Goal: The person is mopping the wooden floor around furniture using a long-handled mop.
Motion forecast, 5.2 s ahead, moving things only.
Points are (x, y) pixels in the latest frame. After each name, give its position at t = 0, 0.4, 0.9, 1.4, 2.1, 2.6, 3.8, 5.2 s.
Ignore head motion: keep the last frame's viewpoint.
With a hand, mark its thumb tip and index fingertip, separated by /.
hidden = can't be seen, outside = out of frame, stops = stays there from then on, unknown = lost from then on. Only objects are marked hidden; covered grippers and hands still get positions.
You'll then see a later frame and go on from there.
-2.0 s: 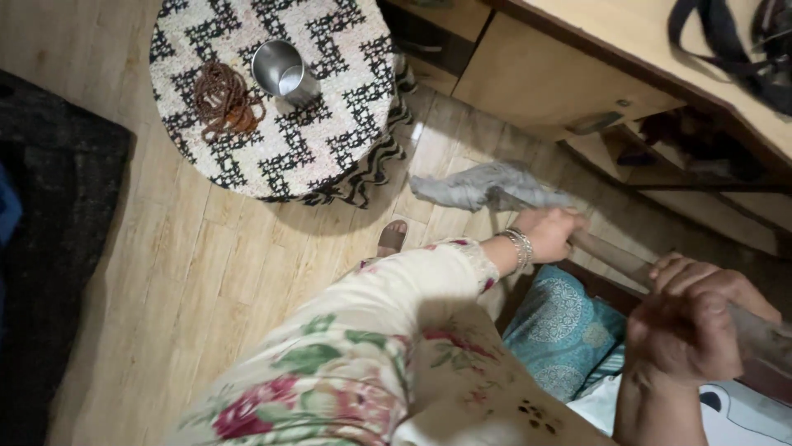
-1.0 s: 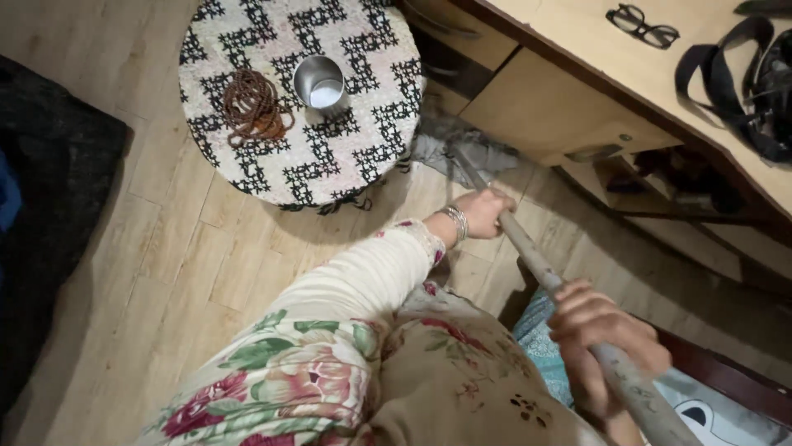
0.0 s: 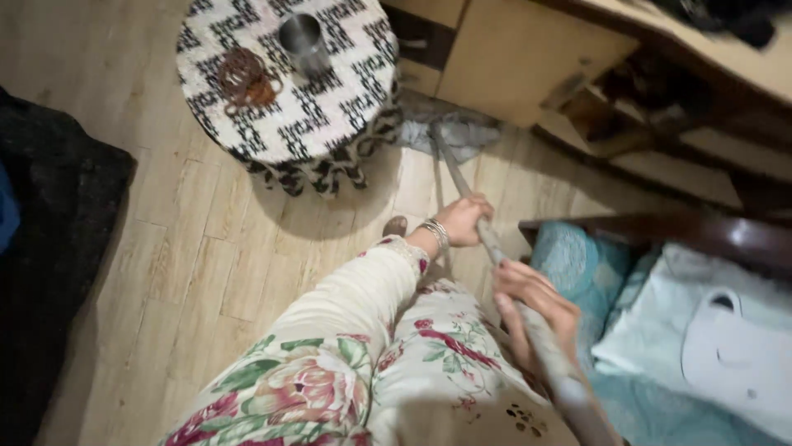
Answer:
long-handled mop with gray cloth: (486, 233) (490, 274) (452, 231) (477, 265) (513, 392) (497, 413) (432, 414) outside
left hand: (486, 235)/(491, 221) (485, 266)/(491, 256) (444, 220)/(460, 216) (472, 260)/(482, 239) (497, 377)/(511, 353) (487, 379)/(503, 367) (423, 388)/(427, 376) outside
right hand: (505, 295)/(501, 284) (506, 336)/(505, 324) (452, 281)/(450, 271) (485, 334)/(481, 319) outside outside outside outside

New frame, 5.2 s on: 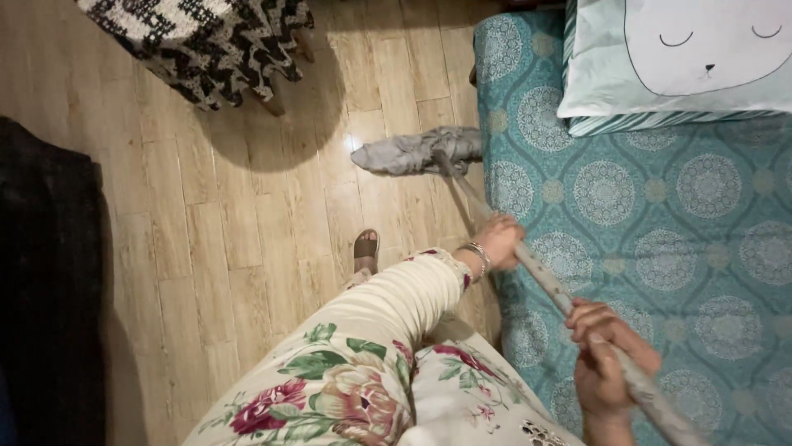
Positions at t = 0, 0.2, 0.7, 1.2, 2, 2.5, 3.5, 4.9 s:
long-handled mop with gray cloth: (522, 253) (516, 263) (489, 281) (370, 342) (275, 368) (308, 366) outside outside
left hand: (521, 258)/(520, 243) (512, 262)/(510, 245) (488, 273)/(486, 257) (392, 313)/(385, 301) (309, 341)/(305, 311) (337, 327)/(326, 302) (550, 421)/(551, 391) (378, 417)/(375, 399)
right hand: (597, 337)/(589, 348) (580, 350)/(573, 361) (524, 381)/(529, 382) outside outside outside outside outside

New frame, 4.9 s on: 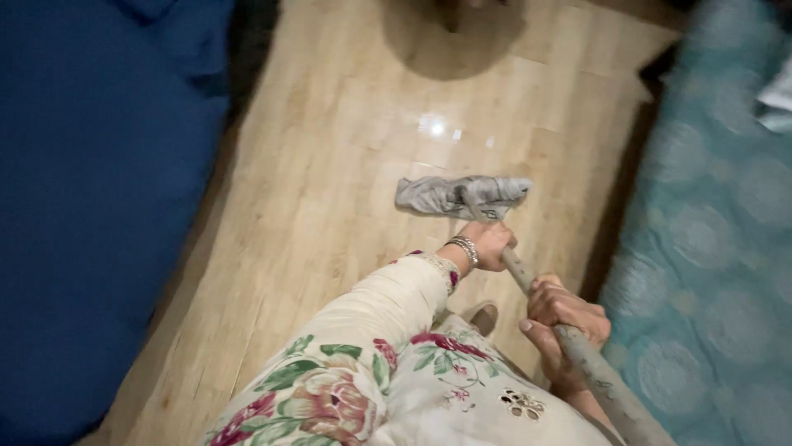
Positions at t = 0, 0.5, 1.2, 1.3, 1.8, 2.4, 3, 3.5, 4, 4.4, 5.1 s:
long-handled mop with gray cloth: (511, 259) (381, 227) (404, 224) (422, 226) (508, 244) (470, 216) (332, 141) (247, 140) (278, 161) (351, 183) (473, 284)
left hand: (507, 263)/(510, 247) (401, 232)/(402, 220) (416, 229)/(418, 211) (430, 231)/(430, 218) (508, 257)/(505, 249) (475, 237)/(480, 232) (362, 165)/(364, 159) (280, 158)/(282, 152) (304, 181)/(296, 162) (369, 197)/(363, 180) (481, 287)/(478, 276)
right hand: (520, 315)/(543, 330) (345, 273)/(364, 265) (395, 247)/(415, 259) (422, 249)/(433, 263) (549, 261)/(556, 291) (464, 224)/(477, 239) (287, 133)/(310, 138) (226, 149)/(229, 139) (275, 171)/(274, 170) (372, 215)/(367, 212) (519, 373)/(514, 367)

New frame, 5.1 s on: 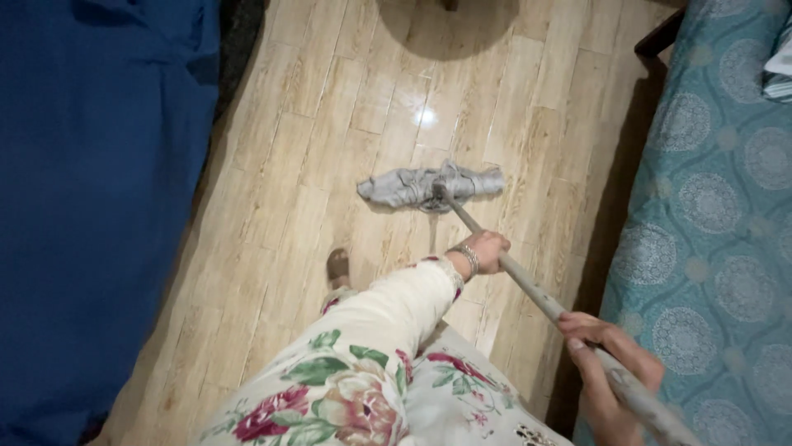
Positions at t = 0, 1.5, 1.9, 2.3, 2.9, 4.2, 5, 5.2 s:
long-handled mop with gray cloth: (507, 263) (170, 302) (151, 303) (133, 307) (221, 314) outside outside outside
left hand: (506, 267)/(501, 256) (220, 292)/(215, 286) (203, 295)/(204, 287) (184, 299)/(183, 294) (258, 303)/(255, 291) outside outside outside/(291, 445)
right hand: (583, 345)/(577, 340) (126, 359)/(150, 351) (89, 368)/(114, 358) (68, 377)/(93, 364) (193, 384)/(215, 390) outside outside outside

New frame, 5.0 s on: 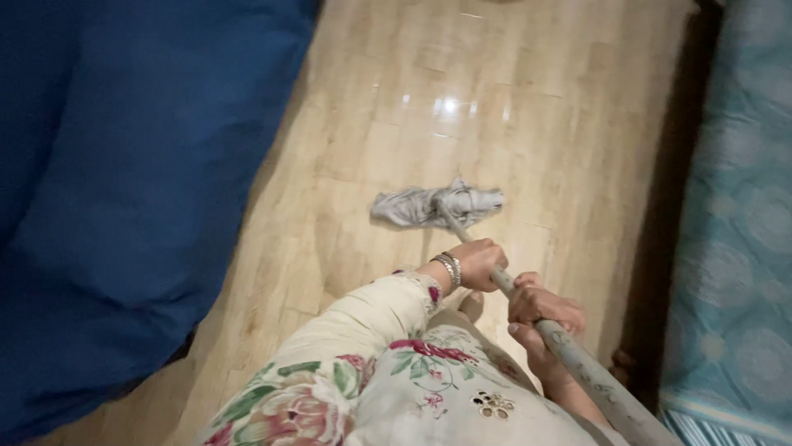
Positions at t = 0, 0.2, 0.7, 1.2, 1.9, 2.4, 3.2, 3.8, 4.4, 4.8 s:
long-handled mop with gray cloth: (500, 276) (426, 272) (346, 283) (401, 302) (664, 441) outside (584, 445) (386, 390) (368, 400) (435, 432)
left hand: (498, 282)/(490, 276) (438, 276)/(427, 273) (368, 287)/(367, 280) (413, 298)/(418, 287) (620, 418)/(633, 422) outside (558, 415)/(556, 409) (401, 369)/(399, 359) (386, 379)/(389, 354) (436, 395)/(441, 390)
right hand: (510, 320)/(528, 328) (419, 317)/(440, 318) (326, 333)/(345, 337) (414, 356)/(421, 365) outside outside outside outside outside outside

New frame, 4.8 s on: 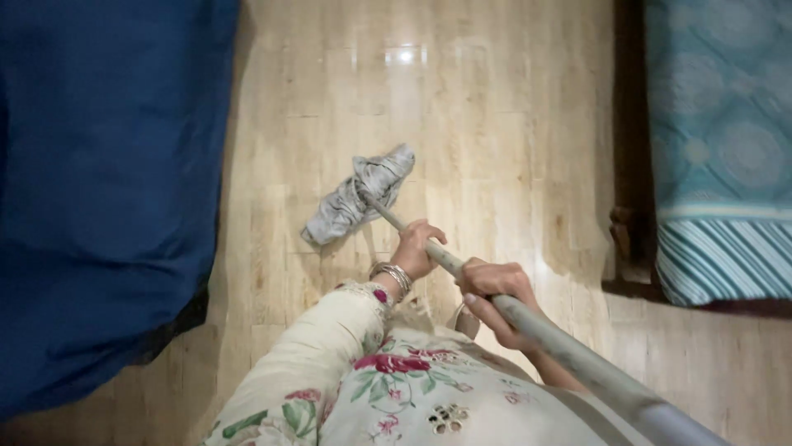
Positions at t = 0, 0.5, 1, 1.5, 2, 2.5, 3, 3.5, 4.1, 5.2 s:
long-handled mop with gray cloth: (438, 253) (614, 310) (697, 352) (677, 345) (585, 338) (360, 334) (281, 320) (277, 273) (219, 147) (223, 144)
left hand: (438, 252)/(442, 243) (588, 309)/(592, 303) (662, 353)/(658, 343) (638, 334)/(633, 328) (573, 330)/(567, 324) (385, 320)/(380, 315) (328, 299)/(324, 302) (328, 255)/(327, 262) (287, 152)/(284, 155) (262, 151)/(267, 146)
right hand: (467, 296)/(479, 305) (708, 392)/(719, 415) outside (778, 413)/(781, 438) (630, 415)/(640, 426) (327, 401)/(356, 401) (214, 380)/(241, 375) (207, 301)/(237, 304) (116, 167)/(151, 179) (163, 161)/(180, 169)

